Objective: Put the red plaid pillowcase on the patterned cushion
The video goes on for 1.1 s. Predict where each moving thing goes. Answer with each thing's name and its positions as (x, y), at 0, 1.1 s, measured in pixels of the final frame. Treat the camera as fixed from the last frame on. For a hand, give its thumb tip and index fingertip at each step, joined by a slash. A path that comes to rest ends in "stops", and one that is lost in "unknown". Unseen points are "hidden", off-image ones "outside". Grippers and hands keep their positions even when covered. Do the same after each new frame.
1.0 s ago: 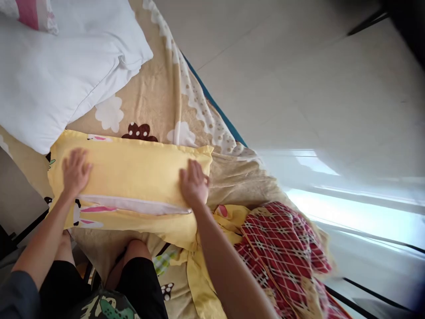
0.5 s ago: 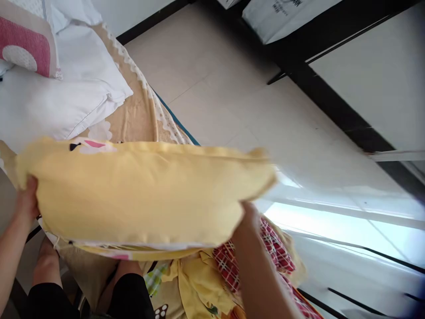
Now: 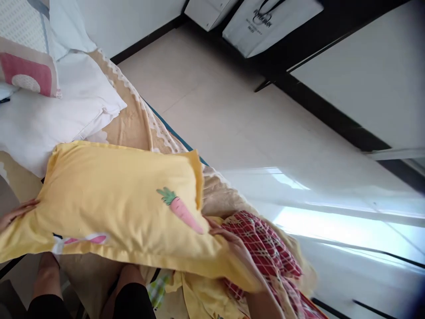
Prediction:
left hand: (28, 213)/(35, 211) (91, 174)/(85, 166)
right hand: (205, 227)/(204, 231) (159, 190)/(164, 183)

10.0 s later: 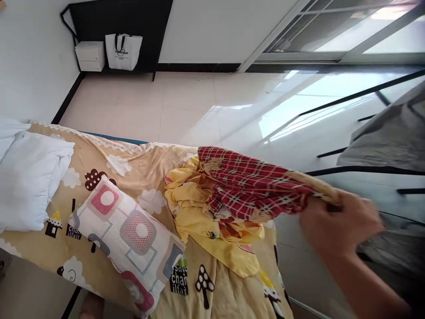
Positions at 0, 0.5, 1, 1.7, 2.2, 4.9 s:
red plaid pillowcase: (256, 186) (233, 257) outside outside outside outside

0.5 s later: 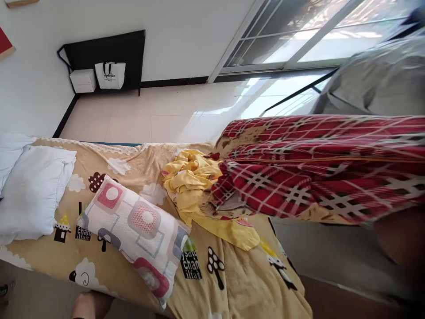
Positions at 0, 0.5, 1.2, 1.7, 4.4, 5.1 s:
red plaid pillowcase: (223, 210) (205, 311) outside outside outside outside

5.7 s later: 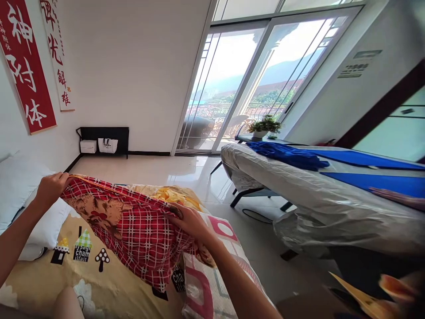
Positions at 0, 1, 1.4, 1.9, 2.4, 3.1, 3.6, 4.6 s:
red plaid pillowcase: (133, 230) (126, 240) (133, 215) (148, 218) (129, 237) (122, 243) (121, 262) (123, 245)
left hand: (72, 177)/(66, 182) (75, 169)/(63, 176) (52, 169)/(39, 172) (34, 166)/(33, 169) unknown
right hand: (167, 213)/(165, 203) (159, 218)/(169, 224) (207, 208)/(196, 205) unknown

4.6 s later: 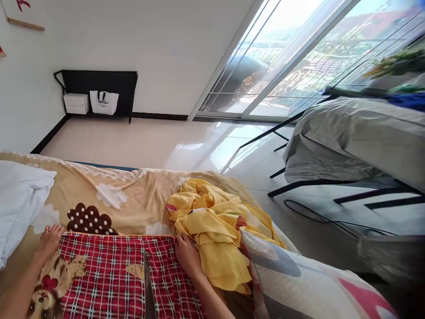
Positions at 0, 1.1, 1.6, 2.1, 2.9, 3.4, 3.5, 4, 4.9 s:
red plaid pillowcase: (116, 276) (108, 286) (113, 296) stops
crumpled yellow fabric: (216, 230) (201, 231) (221, 231) (219, 239) stops
left hand: (57, 231)/(63, 230) (70, 229)/(67, 216) unknown
right hand: (177, 242)/(172, 240) (149, 238)/(149, 226) (191, 218)/(196, 230) (85, 245)/(88, 227) (168, 253)/(169, 238) outside/(184, 306) outside/(183, 304) outside/(183, 304) outside/(182, 307)

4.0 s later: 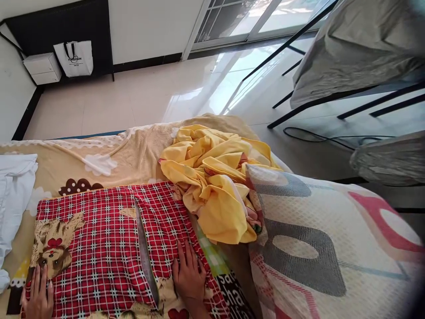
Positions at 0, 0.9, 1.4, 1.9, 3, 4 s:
left hand: (51, 283)/(43, 265) (50, 284)/(44, 265) (49, 282)/(44, 265) (48, 285)/(43, 267) (44, 292)/(37, 275) (66, 311)/(58, 292)
right hand: (176, 259)/(181, 244) (176, 262)/(180, 245) (176, 261)/(179, 244) (176, 261)/(180, 245) (169, 295)/(172, 276) (136, 292)/(130, 271)

